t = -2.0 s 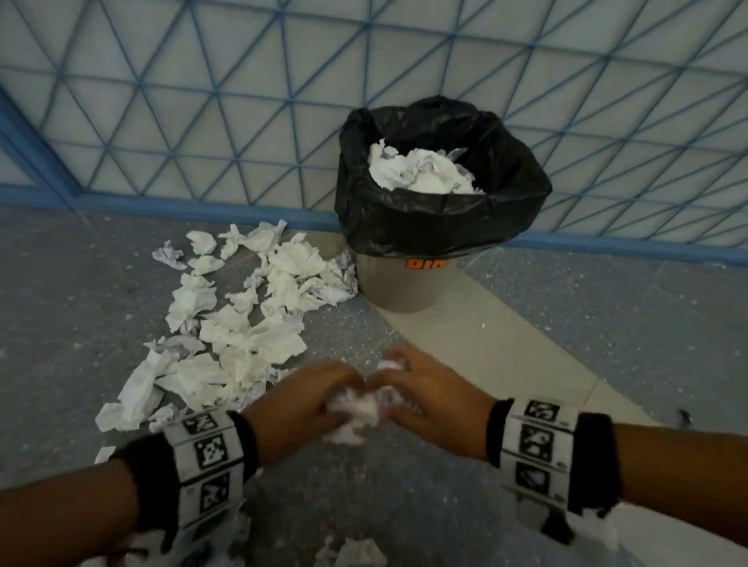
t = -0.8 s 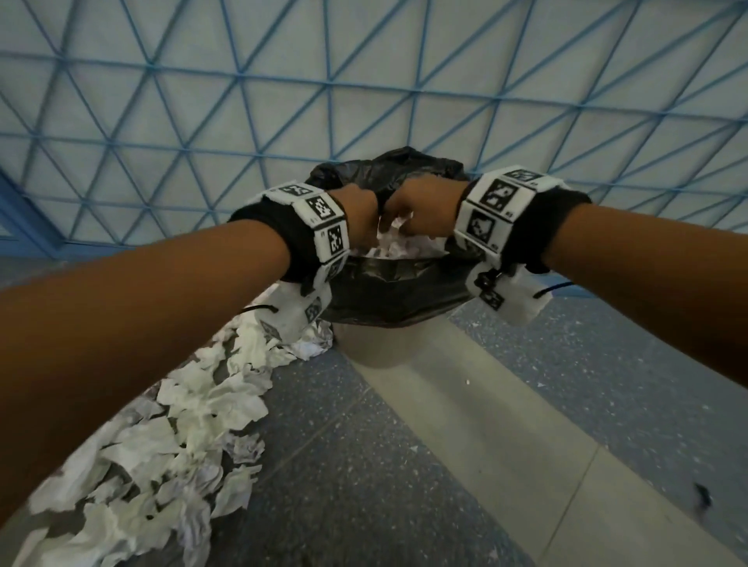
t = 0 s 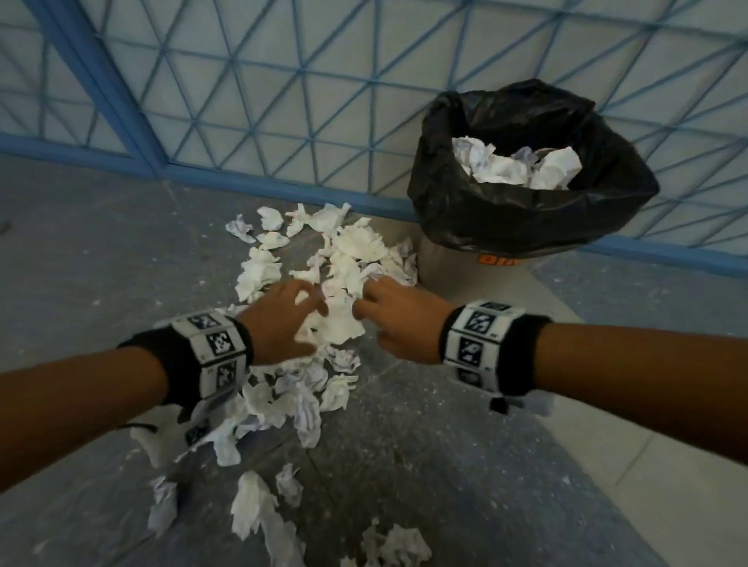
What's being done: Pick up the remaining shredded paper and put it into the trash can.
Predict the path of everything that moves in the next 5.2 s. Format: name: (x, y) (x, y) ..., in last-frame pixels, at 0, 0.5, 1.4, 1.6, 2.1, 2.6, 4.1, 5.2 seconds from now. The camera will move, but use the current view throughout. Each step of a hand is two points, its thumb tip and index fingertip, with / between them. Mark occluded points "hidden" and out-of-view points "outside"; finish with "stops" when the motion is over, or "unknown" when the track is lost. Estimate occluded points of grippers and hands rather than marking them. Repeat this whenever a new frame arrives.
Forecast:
bunch of crumpled white paper: (327, 324) (315, 330) (423, 152) (544, 60) (518, 167) (502, 167) (502, 167) hidden
bunch of crumpled white paper: (267, 514) (267, 514) (267, 514) (267, 514) (267, 514) (267, 514) (368, 365) (514, 156)
left hand: (317, 347)/(325, 308) (318, 369)/(316, 339) (424, 158)/(420, 143) (559, 75)/(537, 41) (501, 165)/(501, 156) (474, 126)/(499, 100) (352, 355)/(369, 346) (499, 179)/(507, 166)
right hand: (380, 330)/(356, 308) (342, 343)/(332, 327) (460, 148)/(448, 139) (583, 51)/(567, 36) (539, 177)/(520, 177) (529, 191)/(510, 184) (390, 356)/(378, 333) (517, 187)/(509, 174)

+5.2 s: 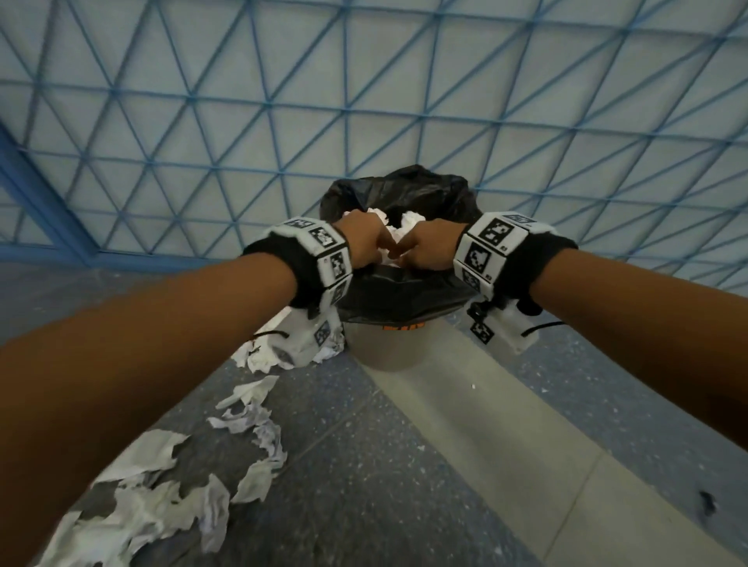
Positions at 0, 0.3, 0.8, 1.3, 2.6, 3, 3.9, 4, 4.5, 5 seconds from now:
bunch of crumpled white paper: (393, 234) (367, 240) hidden hidden hidden hidden hidden hidden hidden hidden
bunch of crumpled white paper: (140, 517) (140, 517) (140, 517) (72, 566) (406, 238) (408, 242) hidden hidden hidden hidden
bunch of crumpled white paper: (249, 409) (249, 409) (249, 409) (249, 409) (249, 409) (249, 409) (248, 398) (249, 399) (208, 390) (273, 205)
left hand: (382, 255)/(393, 241) (352, 199)/(374, 181) (123, 496)/(141, 443) outside/(138, 539) (384, 251)/(370, 249) (398, 239)/(383, 240) (161, 450)/(162, 417) (174, 446)/(169, 422) (185, 412)/(183, 388) (274, 211)/(260, 222)
right hand: (398, 260)/(397, 248) (371, 220)/(374, 199) (202, 484)/(169, 447) (164, 547)/(149, 525) (413, 235)/(409, 222) (418, 236)/(406, 233) (268, 477)/(235, 437) (261, 459)/(239, 432) (238, 388)/(223, 381) (297, 196)/(293, 171)

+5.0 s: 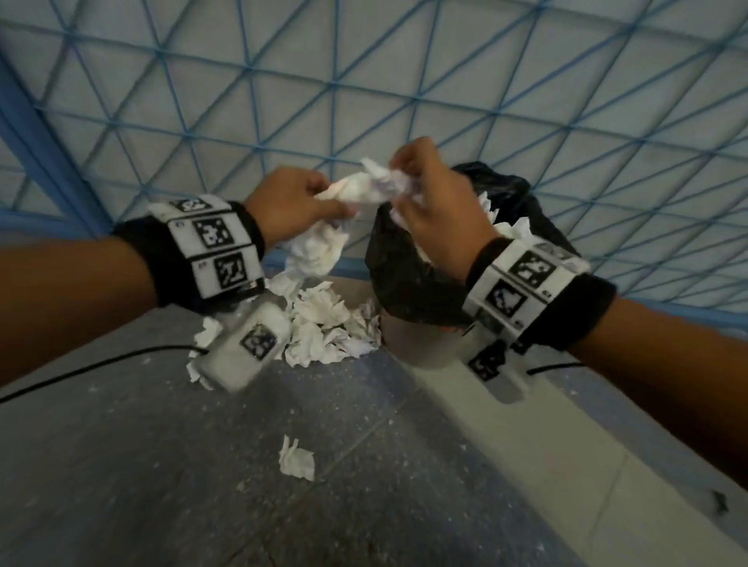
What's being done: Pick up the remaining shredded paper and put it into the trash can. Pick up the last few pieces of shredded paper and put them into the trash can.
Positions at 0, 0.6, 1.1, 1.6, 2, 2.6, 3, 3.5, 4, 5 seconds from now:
bunch of crumpled white paper: (351, 199) (464, 182) (465, 227) (460, 236) (445, 230) (463, 230) stops
bunch of crumpled white paper: (203, 357) (203, 357) (203, 357) (203, 357) (203, 357) (215, 344) (223, 318) (224, 272) (245, 291) (237, 273)
left hand: (365, 209)/(344, 218) (475, 146)/(458, 147) (462, 261)/(461, 227) (464, 224)/(470, 215) (421, 215)/(440, 210) (222, 359)/(224, 327) (235, 324)/(229, 320) (243, 288)/(225, 258) (226, 301)/(235, 292) (229, 274)/(233, 262)
right hand: (396, 196)/(392, 168) (497, 188)/(496, 179) (472, 241)/(468, 230) (487, 219)/(476, 218) (448, 258)/(447, 272) (292, 415)/(271, 386) (277, 393)/(267, 387) (281, 317)/(280, 310) (274, 321)/(277, 317) (244, 269)/(231, 243)

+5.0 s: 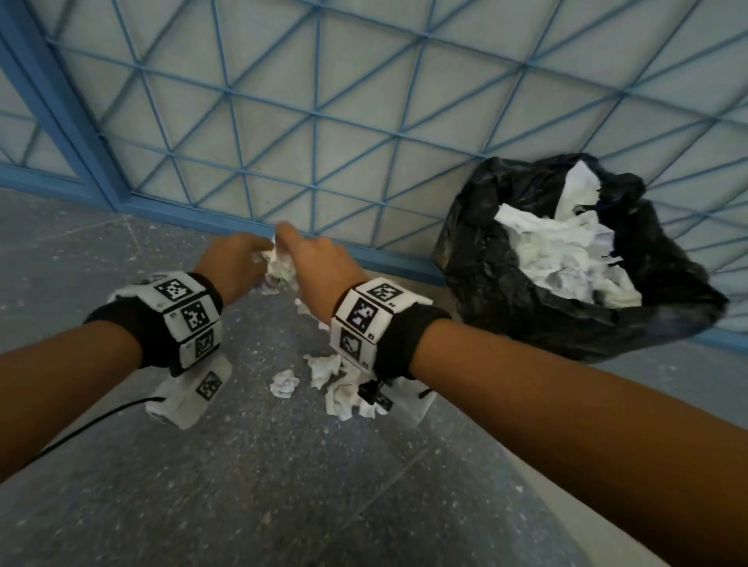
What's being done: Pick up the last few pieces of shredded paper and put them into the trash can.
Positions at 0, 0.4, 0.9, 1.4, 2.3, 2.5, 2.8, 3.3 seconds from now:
bunch of crumpled white paper: (280, 269) (547, 168) (617, 228) (560, 265) (578, 259) stops
left hand: (268, 267)/(272, 252) (530, 162)/(520, 141) (608, 241)/(570, 227) (557, 259)/(546, 253) (315, 293)/(321, 264) (326, 324)/(326, 275) (310, 318)/(316, 304) (309, 343)/(309, 313)
right hand: (293, 267)/(278, 232) (576, 164)/(563, 146) (637, 260)/(609, 215) (579, 282)/(563, 273) (387, 376)/(371, 335) (372, 342)/(378, 304) (371, 350)/(370, 333) (378, 330)/(374, 316)

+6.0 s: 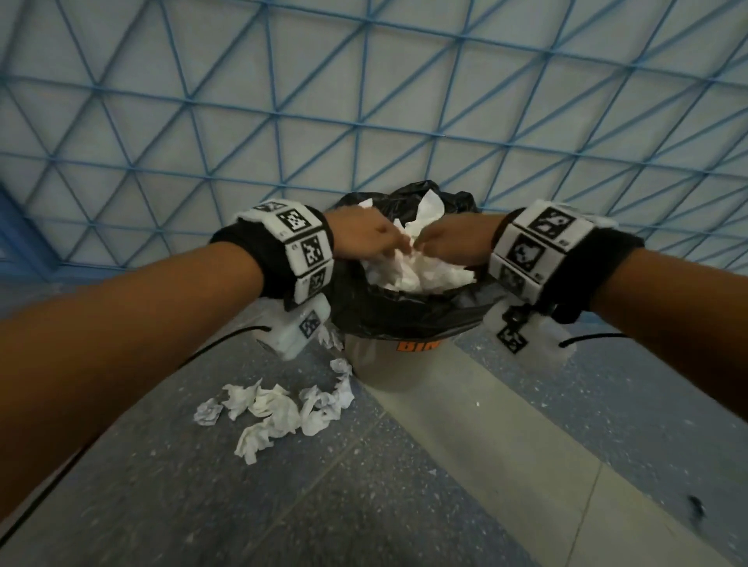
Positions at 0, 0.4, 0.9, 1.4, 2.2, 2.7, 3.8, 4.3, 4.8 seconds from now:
bunch of crumpled white paper: (269, 403) (269, 403) (273, 411) (266, 363) (278, 372) (411, 212) (404, 245) (428, 251) (428, 251)
few crumpled white paper scraps: (254, 442) (254, 442) (254, 442) (254, 442) (254, 442) (254, 442) (254, 442) (261, 439) (281, 417)
left hand: (405, 229)/(409, 245) (274, 261)/(285, 252) (225, 439)/(255, 381) (247, 360)/(249, 349) (262, 358)/(262, 356) (405, 202)/(394, 187) (375, 230)/(405, 199) (250, 442)/(271, 403) (287, 419)/(283, 412)
right hand: (424, 245)/(419, 243) (307, 341)/(283, 335) (307, 354)/(312, 337) (294, 371)/(301, 359) (293, 400)/(280, 373) (432, 218)/(438, 193) (428, 247)/(427, 202) (332, 412)/(316, 387) (336, 389)/(335, 381)

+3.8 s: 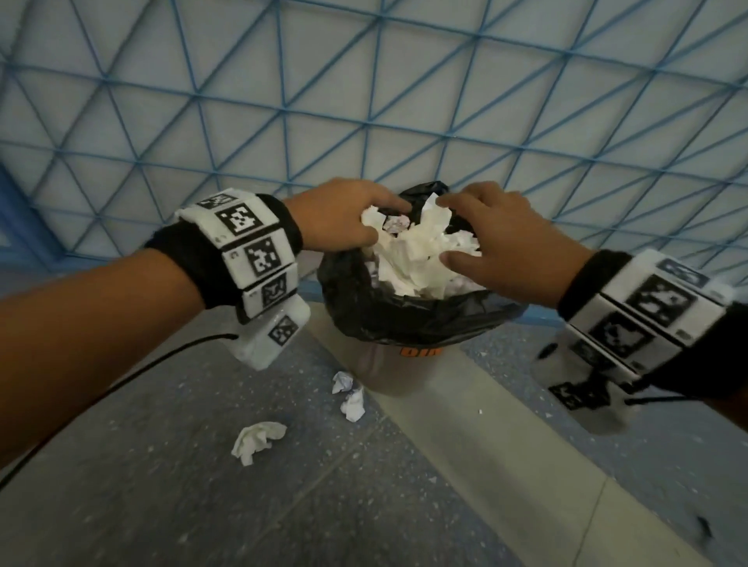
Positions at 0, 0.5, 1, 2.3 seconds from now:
bunch of crumpled white paper: (411, 248) (436, 254) (436, 254) hidden
few crumpled white paper scraps: (257, 440) (259, 440) (280, 417) (421, 246)
left hand: (382, 232)/(413, 201) (248, 442)/(270, 403) (286, 420)/(283, 413) (399, 241)/(415, 236)
right hand: (437, 252)/(436, 204) (332, 415)/(316, 389) (337, 391)/(336, 383) (444, 255)/(421, 209)

